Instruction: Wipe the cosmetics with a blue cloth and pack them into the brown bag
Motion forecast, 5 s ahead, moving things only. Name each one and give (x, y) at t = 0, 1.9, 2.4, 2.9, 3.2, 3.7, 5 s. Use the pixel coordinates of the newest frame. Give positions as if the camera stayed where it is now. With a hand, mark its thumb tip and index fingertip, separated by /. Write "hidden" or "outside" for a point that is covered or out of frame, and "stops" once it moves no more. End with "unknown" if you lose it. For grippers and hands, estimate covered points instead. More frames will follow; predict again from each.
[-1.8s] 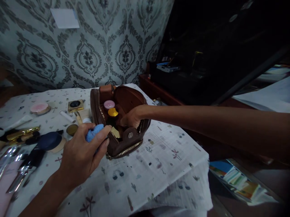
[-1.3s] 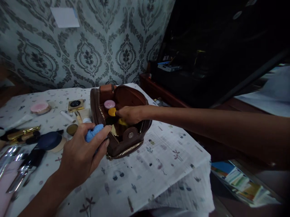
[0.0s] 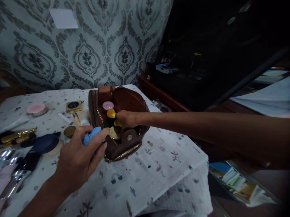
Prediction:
right hand: (122, 127)/(119, 124) (107, 122)/(106, 113) unknown

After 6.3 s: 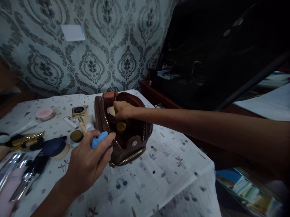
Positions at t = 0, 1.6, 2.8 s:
bottle with pale gold cap: (112, 112) (110, 102) (112, 95)
right hand: (114, 120)/(115, 111) (107, 109)/(112, 105) (104, 100)/(109, 102)

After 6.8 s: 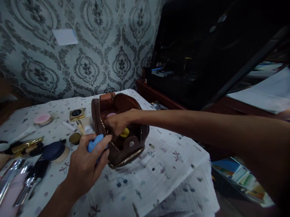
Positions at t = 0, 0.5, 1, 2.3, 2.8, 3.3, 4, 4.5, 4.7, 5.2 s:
jar with yellow lid: (125, 132) (125, 132) (125, 132) (117, 138) (117, 139) (117, 141) (121, 131) (120, 133) hidden hidden
right hand: (113, 139)/(110, 135) (98, 108)/(102, 108) (101, 116)/(104, 119) (125, 144)/(126, 141) (133, 141)/(127, 138) (124, 147)/(120, 142) (123, 139)/(127, 136) (130, 144)/(122, 133) (123, 144)/(120, 138) (117, 136)/(118, 135)

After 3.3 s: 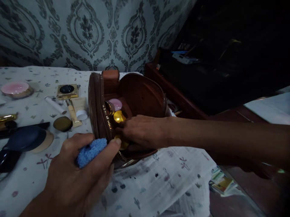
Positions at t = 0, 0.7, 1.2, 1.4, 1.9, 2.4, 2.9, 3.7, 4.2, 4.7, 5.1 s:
bottle with shiny gold cap: (119, 117) (119, 117) (119, 117) (119, 117) (119, 117) (119, 117) (119, 117) (119, 117) (119, 118) (119, 121) (121, 123)
jar with yellow lid: (121, 142) (127, 128) (126, 131) hidden hidden hidden (132, 140) (134, 139) stops
right hand: (127, 148)/(122, 139) (127, 137)/(131, 132) (136, 147)/(126, 128) (130, 149)/(125, 138) (121, 133)/(121, 130) (133, 143)/(126, 138) (136, 144)/(129, 139) (128, 148)/(111, 138) (125, 123)/(124, 115) (116, 130)/(121, 120) (119, 129)/(123, 123)

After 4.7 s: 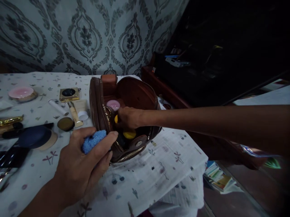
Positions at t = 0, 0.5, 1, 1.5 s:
bottle with shiny gold cap: (117, 119) (119, 120) (123, 123) (123, 123)
right hand: (115, 128)/(119, 119) (117, 127)/(121, 121) (118, 114)/(107, 109) (122, 122)/(118, 117)

